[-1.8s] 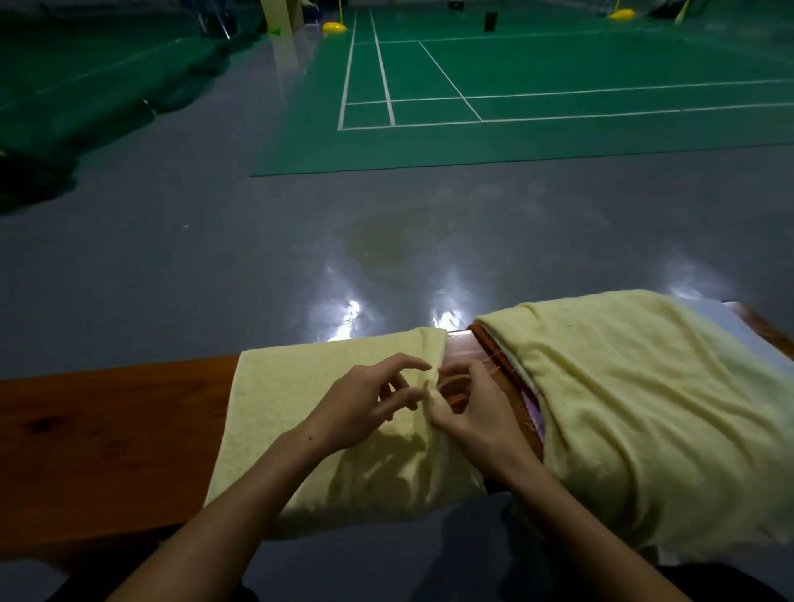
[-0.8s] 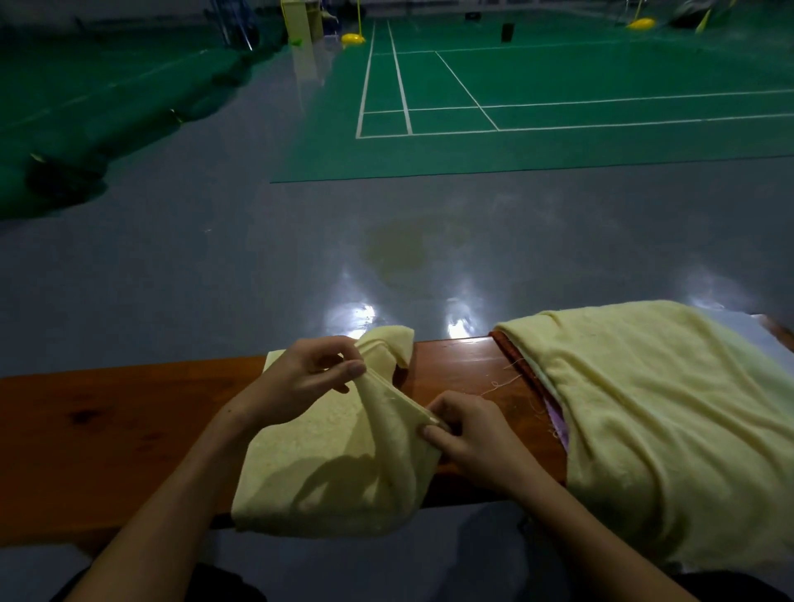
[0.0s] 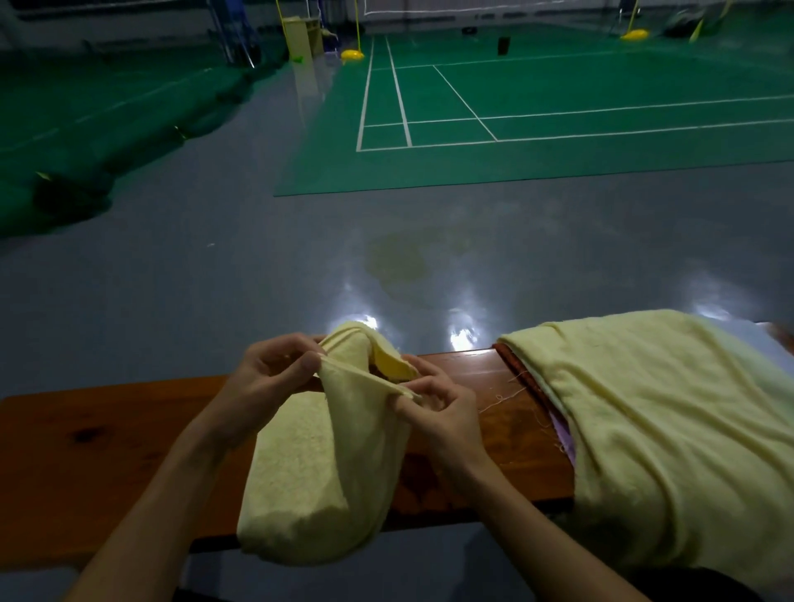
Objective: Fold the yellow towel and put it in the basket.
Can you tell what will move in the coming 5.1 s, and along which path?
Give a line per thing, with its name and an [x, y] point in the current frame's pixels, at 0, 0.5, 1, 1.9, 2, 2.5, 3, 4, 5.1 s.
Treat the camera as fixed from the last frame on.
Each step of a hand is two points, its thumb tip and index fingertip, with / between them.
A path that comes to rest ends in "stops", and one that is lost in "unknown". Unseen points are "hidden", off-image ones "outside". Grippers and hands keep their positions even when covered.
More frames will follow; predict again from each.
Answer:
yellow towel: [335, 453] [342, 449] [361, 430] [423, 499] [420, 501] [414, 476] [404, 455] [395, 443] [398, 439]
left hand: [323, 350]/[330, 366] [331, 368]/[314, 361] [342, 324]/[316, 294] [312, 339]/[316, 321] [334, 346]/[325, 338] [335, 352]/[340, 340] [341, 338]/[333, 323] [389, 454]/[375, 413] [350, 508]/[346, 473]
right hand: [392, 401]/[393, 397] [425, 376]/[421, 357] [446, 330]/[443, 317] [473, 338]/[466, 324] [460, 345]/[461, 329] [442, 341]/[445, 331] [438, 336]/[445, 320] [393, 457]/[395, 411] [445, 496]/[443, 463]

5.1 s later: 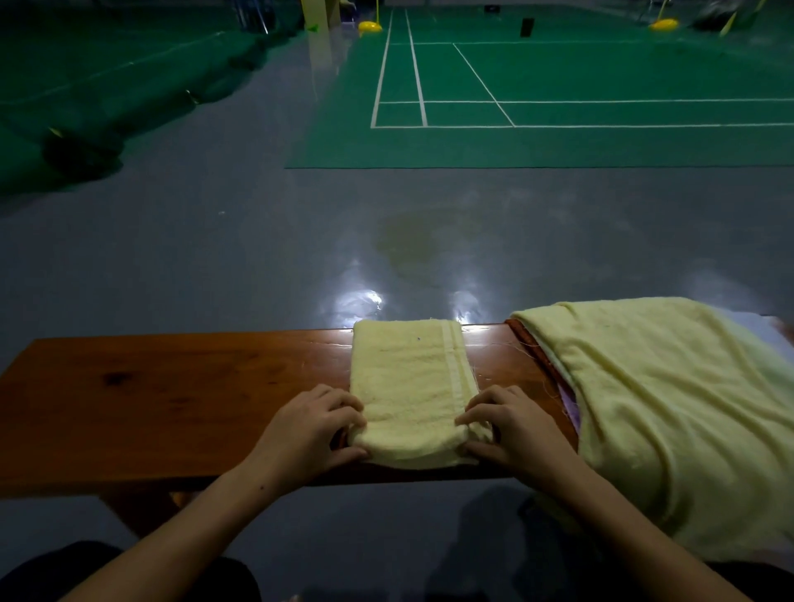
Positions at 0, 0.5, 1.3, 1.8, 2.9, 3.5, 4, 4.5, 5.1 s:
yellow towel: [412, 400] [409, 376] [412, 396] [416, 375] [403, 372] [414, 372] [413, 370] [411, 362] [410, 402]
left hand: [368, 454]/[364, 425] [361, 417]/[362, 405] [359, 387]/[366, 382] [361, 328]/[360, 333] [393, 387]/[383, 342] [360, 380]/[356, 353] [373, 429]/[374, 387] [360, 403]/[369, 383] [356, 394]/[352, 398]
right hand: [458, 450]/[455, 422] [460, 420]/[461, 411] [463, 435]/[449, 385] [463, 338]/[460, 329] [400, 390]/[407, 350] [465, 363]/[479, 356] [450, 415]/[452, 368] [459, 412]/[454, 380] [459, 396]/[462, 397]

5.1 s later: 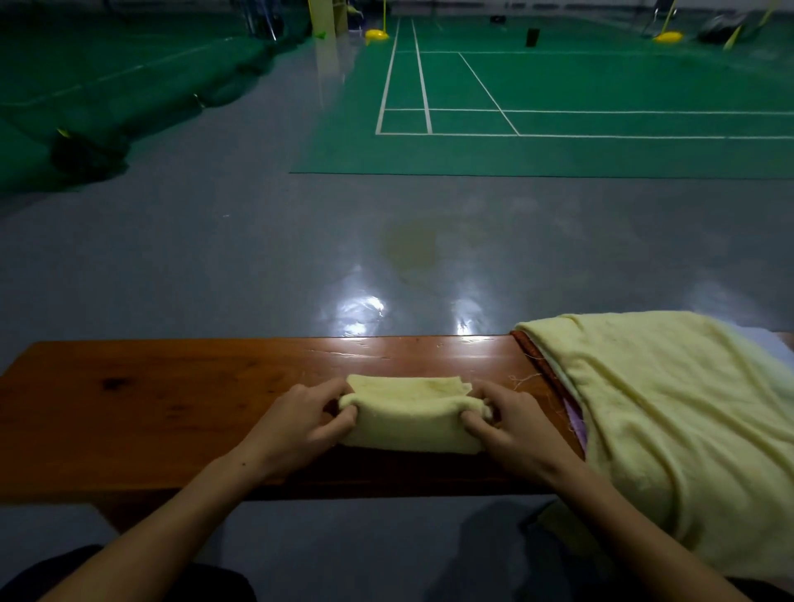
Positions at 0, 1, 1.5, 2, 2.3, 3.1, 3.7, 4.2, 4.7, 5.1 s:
yellow towel: [412, 415] [408, 412] [405, 417] [403, 412] [413, 416] [399, 409] [372, 390] [97, 422] outside outside
left hand: [356, 407]/[352, 411] [367, 382]/[360, 365] [399, 426]/[388, 383] [386, 419]/[368, 360] [364, 382]/[347, 361] [398, 372]/[384, 357] [353, 349]/[342, 343] [100, 375]/[80, 374] outside outside
right hand: [462, 411]/[465, 411] [447, 390]/[461, 362] [410, 434]/[415, 386] [429, 418]/[433, 388] [439, 412]/[448, 406] [405, 417]/[442, 359] [399, 417]/[405, 385] [213, 433]/[220, 389] outside outside

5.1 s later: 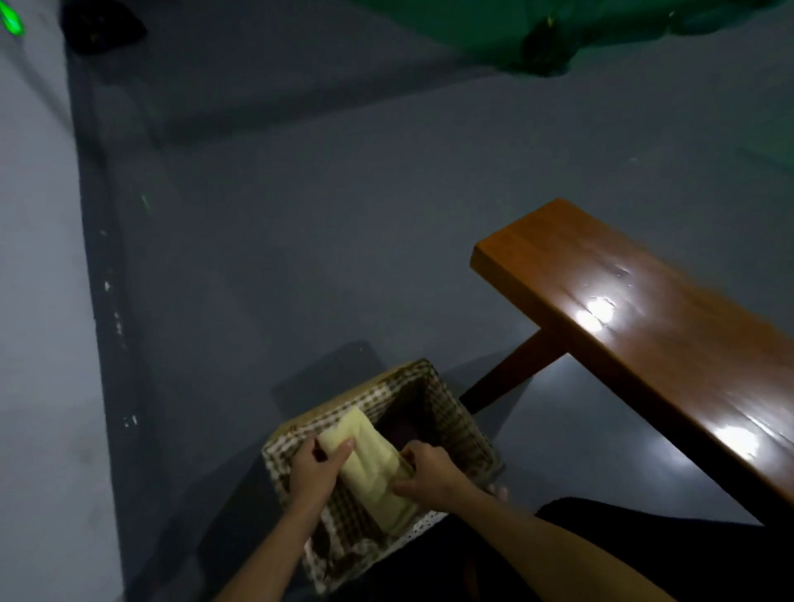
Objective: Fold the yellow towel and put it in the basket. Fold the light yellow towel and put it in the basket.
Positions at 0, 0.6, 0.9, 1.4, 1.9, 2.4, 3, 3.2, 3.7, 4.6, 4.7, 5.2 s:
yellow towel: [370, 469] [375, 468] [379, 472] [381, 465] [407, 482] hidden hidden hidden hidden hidden hidden hidden
left hand: [352, 441]/[339, 435] [359, 446]/[334, 449] [361, 460]/[344, 456] [364, 462]/[347, 455] [421, 391]/[422, 399] outside outside outside outside outside outside outside
right hand: [388, 485]/[403, 465] [395, 494]/[396, 465] [395, 489]/[396, 463] [400, 479]/[398, 456] [448, 425]/[447, 416] outside outside outside outside outside outside outside

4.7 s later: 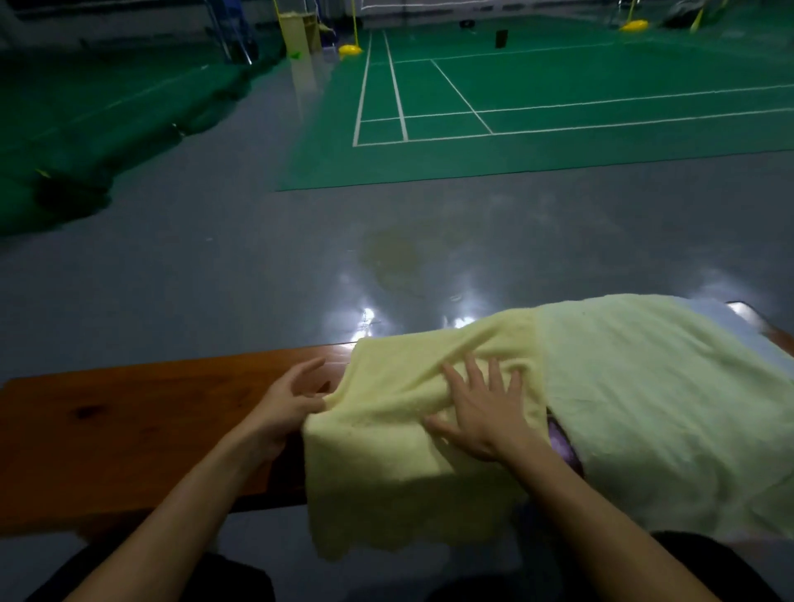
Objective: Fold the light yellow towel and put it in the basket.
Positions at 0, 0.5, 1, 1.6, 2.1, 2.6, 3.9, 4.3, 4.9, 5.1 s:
light yellow towel: [422, 422] [365, 426] [356, 422] [358, 429] [356, 428] [360, 431] [288, 408] [326, 461] [363, 409] [364, 424]
left hand: [334, 412]/[327, 360] [278, 394]/[275, 356] [272, 374]/[260, 355] [268, 421]/[276, 401] [268, 414]/[267, 393] [249, 383]/[246, 370] [13, 235]/[58, 274] [154, 289]/[161, 322] [262, 299]/[255, 325] [277, 320]/[265, 320]
right hand: [424, 414]/[448, 359] [404, 390]/[434, 353] [467, 358]/[469, 360] [471, 404]/[443, 389] [447, 400]/[445, 379] [470, 372]/[471, 354] [532, 214]/[525, 240] [485, 267]/[488, 299] [436, 288]/[446, 317] [419, 308]/[429, 308]

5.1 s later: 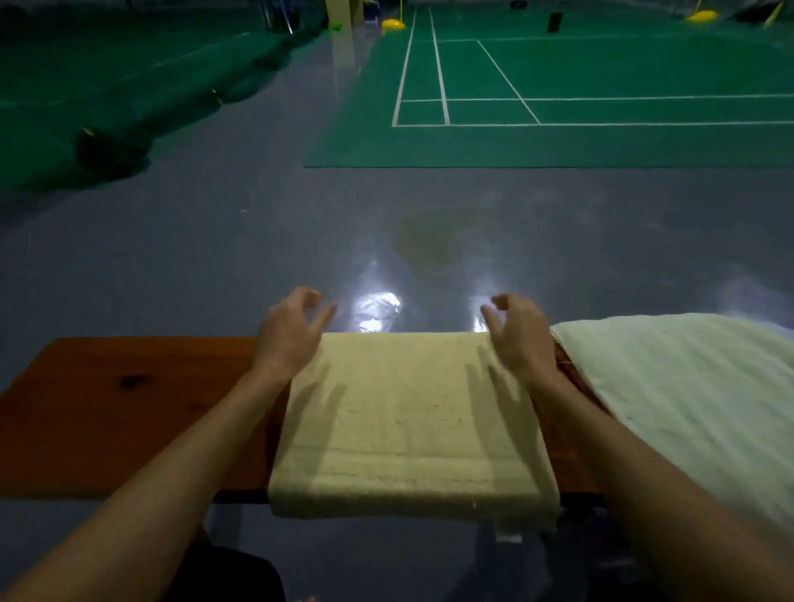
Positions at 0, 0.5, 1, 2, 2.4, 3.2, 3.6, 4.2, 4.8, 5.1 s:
light yellow towel: [412, 425] [407, 418] [413, 419] [406, 422] [392, 436] [372, 434] [375, 432] [408, 392] [439, 383] [468, 447]
left hand: [331, 305]/[317, 304] [376, 426]/[353, 375] [391, 394]/[375, 375] [468, 398]/[473, 397] [431, 368]/[434, 368] [395, 365]/[400, 371] [377, 363]/[374, 369] [405, 308]/[388, 290] [375, 282]/[380, 285] [369, 282]/[374, 287]
right hand: [483, 308]/[492, 308] [448, 419]/[454, 375] [527, 420]/[550, 421] [481, 420]/[494, 397] [480, 437]/[481, 435] [436, 387]/[433, 383] [454, 380]/[451, 371] [504, 319]/[513, 291] [536, 295]/[533, 298] [562, 307]/[548, 310]

